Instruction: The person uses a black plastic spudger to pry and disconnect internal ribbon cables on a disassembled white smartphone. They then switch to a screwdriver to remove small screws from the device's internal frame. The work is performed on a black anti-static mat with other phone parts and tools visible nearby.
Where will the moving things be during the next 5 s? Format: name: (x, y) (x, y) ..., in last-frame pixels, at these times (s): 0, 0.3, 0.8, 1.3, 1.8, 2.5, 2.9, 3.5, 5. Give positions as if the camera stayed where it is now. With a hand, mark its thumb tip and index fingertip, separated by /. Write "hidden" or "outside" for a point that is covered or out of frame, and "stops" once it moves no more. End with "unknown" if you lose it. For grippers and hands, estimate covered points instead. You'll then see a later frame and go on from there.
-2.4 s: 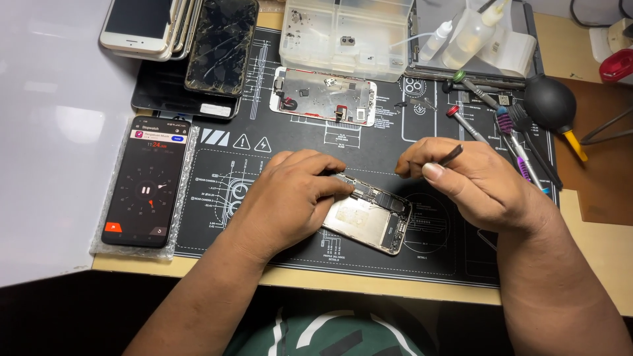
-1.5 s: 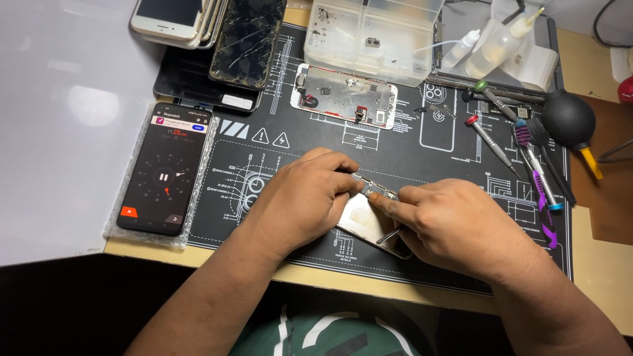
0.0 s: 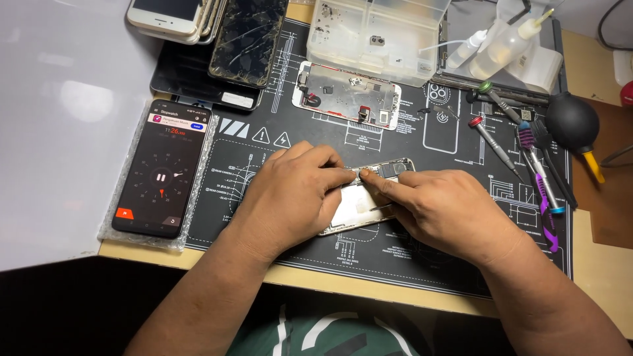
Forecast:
black tweezer-like prying tool: (386, 206) (383, 205) (406, 199) (439, 191) (420, 186) (415, 184) (413, 180) (414, 173) (369, 222)
left hand: (339, 188)/(353, 181) (350, 193)/(347, 188) (349, 190)/(338, 195) (349, 191)/(338, 196) (351, 193)/(339, 196) (348, 191)/(338, 196) (349, 190)/(340, 196) (349, 189)/(339, 195) (347, 185)/(331, 196)
right hand: (387, 206)/(363, 173) (385, 204)/(361, 172) (395, 208)/(364, 181) (443, 196)/(411, 160) (392, 194)/(384, 182) (388, 191)/(382, 181) (389, 189)/(382, 180) (393, 180)/(383, 182) (379, 202)/(362, 185)

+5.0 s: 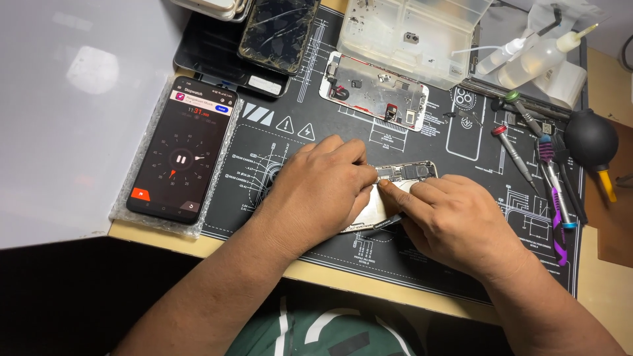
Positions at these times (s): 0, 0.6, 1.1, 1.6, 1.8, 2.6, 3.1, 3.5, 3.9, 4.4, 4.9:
opened white smartphone body: (380, 199) (379, 200) (380, 198) (381, 198) (381, 198) (386, 199) (387, 195) (389, 195) (390, 195) (395, 195) (398, 202)
black tweezer-like prying tool: (388, 222) (390, 220) (402, 212) (390, 213) (385, 218) (429, 200) (470, 175) (510, 156) (502, 156) (534, 125) (477, 168)
left hand: (370, 184)/(352, 194) (351, 180)/(355, 194) (359, 184)/(355, 189) (359, 184)/(356, 191) (360, 180)/(351, 193) (370, 194)/(374, 192) (371, 191)/(375, 189) (367, 193)/(390, 172) (368, 190)/(389, 174) (398, 240)/(395, 174) (392, 235)/(412, 186)
right hand: (399, 203)/(384, 185) (407, 201)/(384, 184) (421, 202)/(387, 182) (407, 194)/(391, 185) (395, 196)/(389, 186) (440, 189)/(423, 159) (461, 168)/(467, 128) (492, 143)/(490, 140) (483, 148)/(482, 142) (528, 137)/(534, 116) (482, 178)/(483, 170)

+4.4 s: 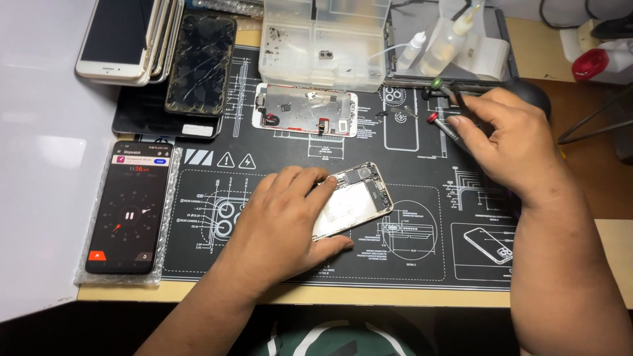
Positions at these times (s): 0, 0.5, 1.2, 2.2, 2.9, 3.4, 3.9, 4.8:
black tweezer-like prying tool: (463, 107) (423, 159) (422, 162) (422, 161) (427, 162) stops
green-capped screwdriver: (452, 97) (452, 97) (452, 97) (452, 97) (452, 97) (452, 97) (465, 87) (367, 88)
left hand: (352, 246)/(334, 184) (345, 243)/(352, 193) (362, 241)/(345, 191) (362, 239)/(343, 196) (370, 242)/(342, 201) (365, 240)/(345, 195) (362, 241)/(348, 193) (359, 240)/(345, 195)
right hand: (455, 120)/(457, 99) (425, 168)/(426, 160) (421, 163)/(427, 164) (417, 168)/(431, 164) (454, 130)/(450, 129) (462, 126)/(463, 133) (464, 93)/(466, 87) (358, 100)/(357, 88)

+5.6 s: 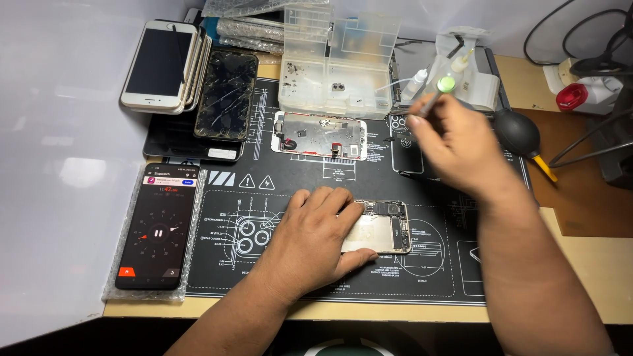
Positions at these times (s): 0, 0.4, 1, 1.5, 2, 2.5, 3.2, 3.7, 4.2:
black tweezer-like prying tool: (417, 176) (417, 176) (417, 176) (422, 180) (414, 118) (390, 119) (387, 121) (389, 156) hidden
green-capped screwdriver: (430, 104) (441, 159) (435, 160) (435, 160) hidden hidden hidden hidden (433, 152)
right hand: (416, 121)/(415, 115) (448, 179)/(451, 175) (450, 153)/(464, 158) (443, 190)/(450, 186) (398, 134)/(403, 116) (373, 129)/(379, 120) (370, 130)/(376, 123) (385, 170)/(383, 156) (435, 170)/(445, 171)

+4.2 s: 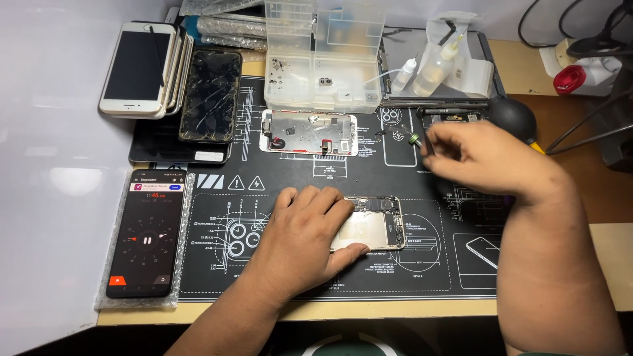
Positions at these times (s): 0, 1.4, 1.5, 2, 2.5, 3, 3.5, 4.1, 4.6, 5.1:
green-capped screwdriver: (422, 146) (409, 173) (408, 175) (405, 142) (387, 165) (386, 164) (384, 172) (376, 176) stops
left hand: (366, 248)/(347, 212) (355, 233)/(343, 205) (355, 233)/(343, 206) (355, 232)/(346, 198) (351, 229)/(335, 210) (351, 229)/(335, 212) (345, 222)/(337, 202) (343, 223)/(336, 196) (341, 214)/(339, 208) (340, 212)/(338, 212)
right hand: (428, 163)/(439, 163) (399, 187)/(402, 195) (399, 190)/(403, 201) (386, 155)/(386, 150) (378, 175)/(380, 174) (376, 175)/(378, 174) (374, 183)/(373, 185) (365, 189)/(370, 191) (363, 191)/(363, 193) (359, 192)/(358, 193)

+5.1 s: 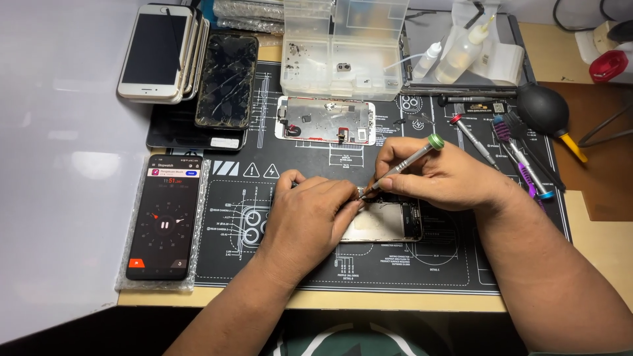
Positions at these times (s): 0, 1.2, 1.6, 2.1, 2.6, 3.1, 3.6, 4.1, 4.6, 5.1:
green-capped screwdriver: (401, 168) (418, 166) (409, 172) (413, 172) (418, 170) (405, 169) (396, 176) (396, 178) (386, 189) (367, 183)
left hand: (357, 202)/(354, 202) (351, 200)/(353, 201) (356, 203)/(351, 210) (355, 203)/(344, 213) stops
right hand: (378, 182)/(376, 183) (397, 180)/(396, 182) (394, 185)/(392, 186) (401, 187)/(403, 188) (403, 184)/(405, 189) (387, 183)/(388, 183) (379, 191)/(382, 189) (380, 194)/(379, 191) (372, 203)/(378, 193) (363, 197)/(358, 189)

